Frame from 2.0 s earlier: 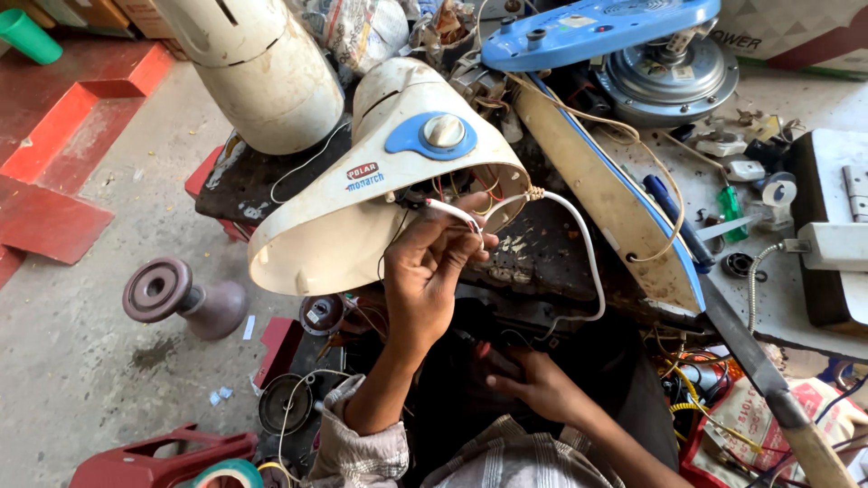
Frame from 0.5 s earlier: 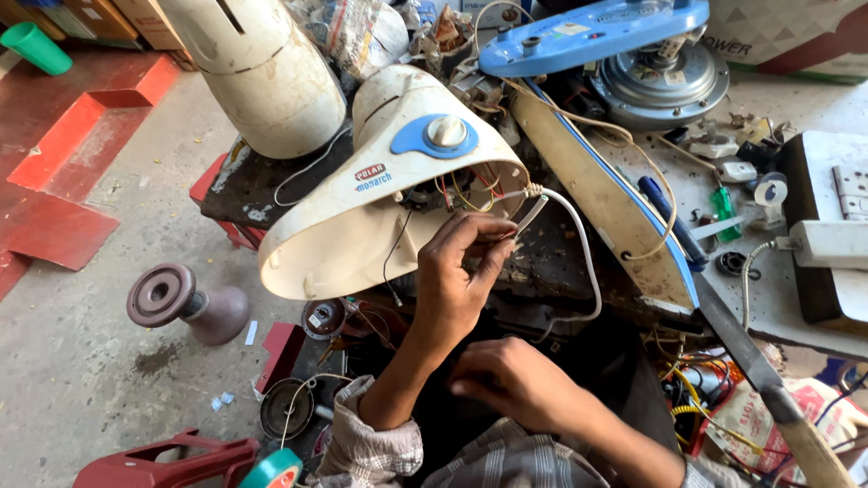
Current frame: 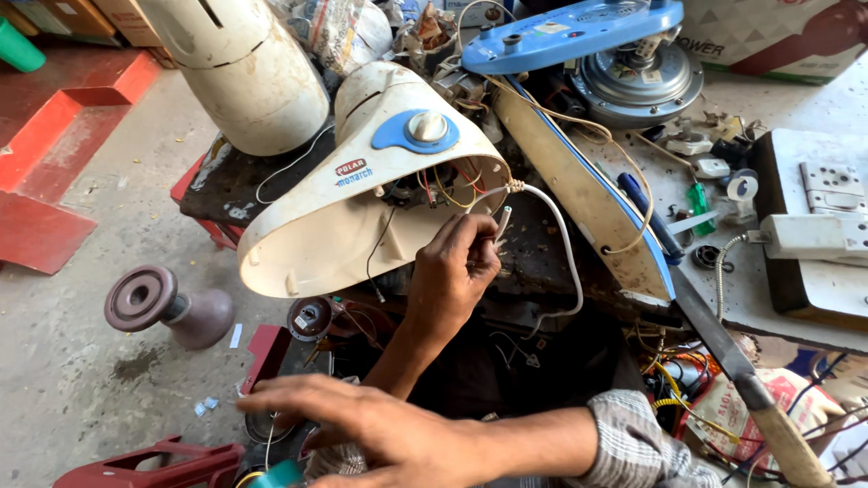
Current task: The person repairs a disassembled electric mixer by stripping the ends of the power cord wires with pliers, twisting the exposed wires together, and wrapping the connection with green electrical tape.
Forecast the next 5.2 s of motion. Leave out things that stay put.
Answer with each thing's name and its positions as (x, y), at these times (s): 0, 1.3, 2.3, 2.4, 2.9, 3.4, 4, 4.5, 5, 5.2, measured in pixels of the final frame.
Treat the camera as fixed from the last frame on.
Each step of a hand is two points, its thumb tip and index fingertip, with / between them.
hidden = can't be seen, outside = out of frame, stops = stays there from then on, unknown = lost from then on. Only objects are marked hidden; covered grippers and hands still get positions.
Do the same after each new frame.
green electrical tape roll: (279, 477) (591, 209) (547, 240) (546, 240) (554, 218) (531, 241) (517, 245) hidden hidden hidden
left hand: (491, 241)/(490, 228) (553, 272)/(546, 259) (507, 215)/(505, 201) (505, 215)/(503, 203) (512, 251)/(494, 233) (493, 224)/(492, 207) (487, 215)/(480, 207) (493, 219)/(482, 205) (486, 219)/(478, 214) (489, 220)/(479, 223)
right hand: outside/(257, 403) (598, 144)/(572, 164) (535, 217)/(535, 204) (530, 218)/(533, 205) (572, 168)/(554, 182) (531, 215)/(525, 205) (516, 226)/(520, 222) (511, 228)/(516, 215) (512, 221)/(516, 207) (517, 215)/(521, 203)

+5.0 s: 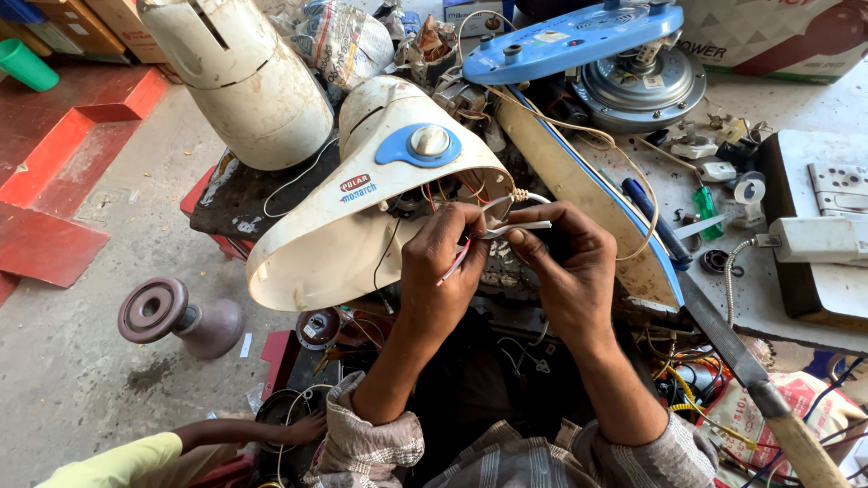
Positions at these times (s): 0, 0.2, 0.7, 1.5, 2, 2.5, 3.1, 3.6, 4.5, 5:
green electrical tape roll: hidden hidden hidden (541, 231) (527, 227) (515, 224) (524, 229) stops
left hand: (485, 231)/(475, 227) (487, 232)/(477, 237) (498, 230)/(484, 221) (488, 225)/(483, 214) (492, 229)/(485, 222) (470, 239)/(470, 234) (495, 262)/(481, 254) (491, 249)/(491, 251) (526, 259)/(519, 256) (510, 254)/(507, 260)
right hand: (511, 233)/(515, 218) (516, 227)/(519, 214) (518, 229)/(525, 217) (538, 202)/(543, 203) (546, 294)/(537, 280) (518, 276)/(502, 251) (465, 292)/(470, 278) (478, 336)/(482, 316) (527, 325)/(539, 290) (554, 323)/(531, 312)

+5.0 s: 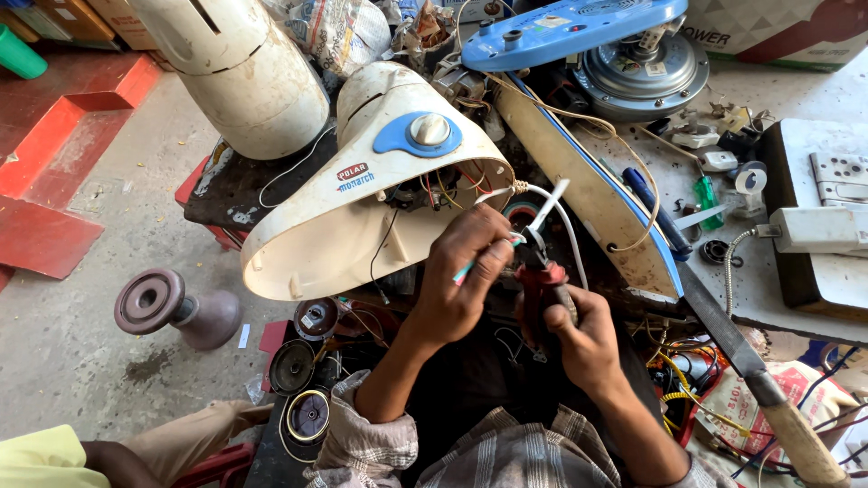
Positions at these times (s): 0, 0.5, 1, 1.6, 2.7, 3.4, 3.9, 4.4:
red-handled cutting pliers: (544, 279) (507, 357) (509, 365) (534, 332) (536, 285) (547, 303) (561, 285) (541, 296)
left hand: (505, 243)/(502, 249) (485, 242)/(484, 232) (409, 219)/(408, 212) (472, 262)/(466, 260) (495, 260)/(492, 245) (435, 260)/(457, 254) (449, 285)/(471, 263) (442, 269)/(453, 260)
right hand: (549, 313)/(526, 302) (517, 408)/(519, 359) (518, 380)/(508, 357) (534, 357)/(540, 342) (514, 308)/(534, 288) (524, 327)/(532, 300) (530, 305)/(537, 275) (518, 318)/(525, 287)

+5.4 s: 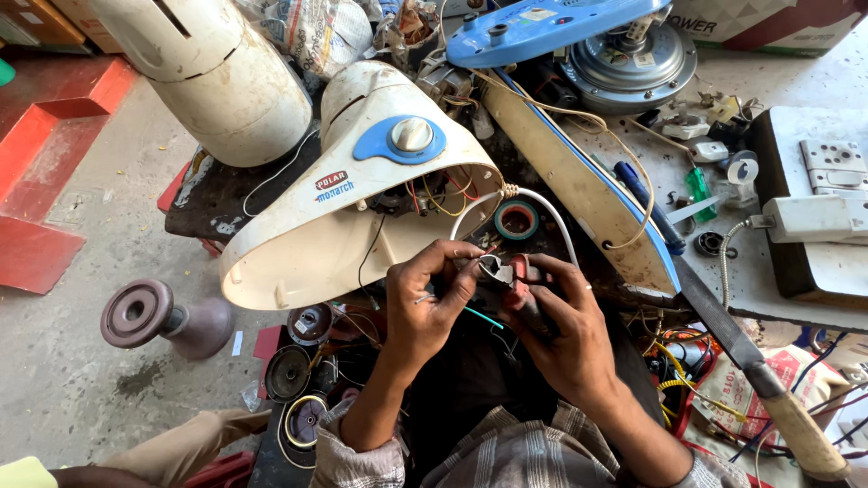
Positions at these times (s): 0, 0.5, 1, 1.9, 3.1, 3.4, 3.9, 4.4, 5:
red-handled cutting pliers: (518, 286) (518, 286) (521, 286) (522, 285) (564, 304) (559, 309) (529, 296) stops
left hand: (475, 265)/(475, 255) (475, 262)/(475, 250) (481, 269)/(477, 256) (469, 275)/(481, 253) (424, 271)/(432, 243) (440, 260)/(463, 253) (482, 275)/(482, 261) (484, 276)/(483, 266) (476, 279)/(488, 256)
right hand: (505, 317)/(515, 285) (503, 314)/(515, 283) (508, 310)/(521, 284) (520, 301)/(531, 288) (539, 341)/(533, 331) (536, 347)/(532, 335) (515, 326)/(524, 292) (519, 321)/(526, 296) (524, 310)/(534, 289)

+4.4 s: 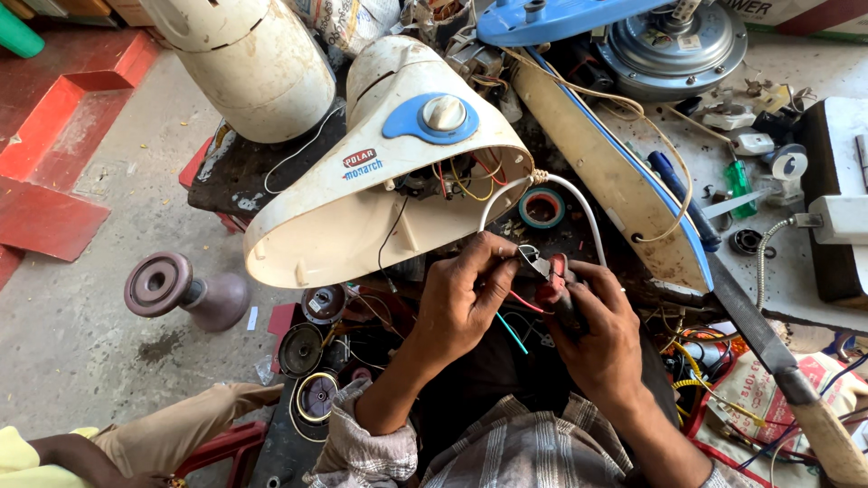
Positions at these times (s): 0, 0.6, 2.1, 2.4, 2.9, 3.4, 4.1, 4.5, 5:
white power cord: (538, 176) (541, 177) (544, 172) (542, 166) (545, 171) (562, 178) (565, 182) (543, 174) (552, 173)
red-handled cutting pliers: (553, 286) (555, 282) (487, 342) hidden hidden hidden hidden hidden hidden
left hand: (513, 262)/(512, 251) (504, 265)/(519, 242) (421, 225)/(442, 211) (421, 242)/(440, 227) (434, 224)/(431, 214) (435, 206)/(439, 194) (438, 200)/(442, 183) (441, 204)/(446, 182) (438, 203)/(448, 176)
right hand: (544, 310)/(554, 285) (549, 299)/(562, 278) (485, 361)/(493, 348) (425, 302)/(428, 281) (469, 322)/(464, 307) (468, 193)/(466, 171) (458, 197)/(463, 185) (459, 201)/(462, 186) (472, 192)/(477, 179)

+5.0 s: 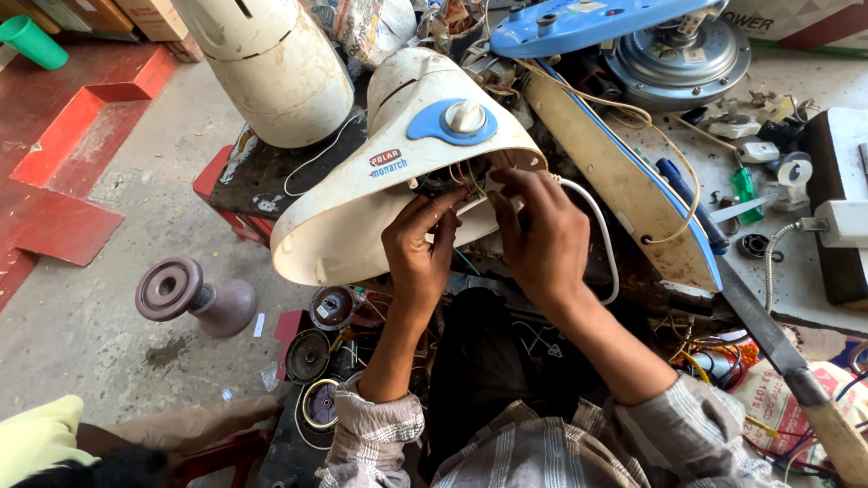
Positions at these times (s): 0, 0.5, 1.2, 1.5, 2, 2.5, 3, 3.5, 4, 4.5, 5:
green electrical tape roll: (559, 208) (559, 208) (559, 208) (559, 208) (559, 208) (559, 208) (559, 208) (561, 240) (578, 291) (577, 281) (578, 283)
left hand: (453, 208)/(464, 183) (456, 212)/(465, 177) (457, 212)/(467, 183) (456, 213)/(466, 182) (455, 211)/(465, 185) (483, 202)/(463, 198) (462, 196)/(457, 201) (486, 282)/(429, 255) (594, 327)/(561, 257) (587, 320)/(559, 251) (588, 326)/(560, 250)
right hand: (486, 198)/(491, 186) (476, 202)/(475, 189) (488, 189)/(482, 208) (484, 208)/(492, 187) (479, 210)/(489, 191) (508, 214)/(507, 219) (558, 253)/(560, 235) (569, 270)/(566, 247) (577, 331)/(571, 309) (572, 322)/(568, 296) (569, 319)/(570, 296)

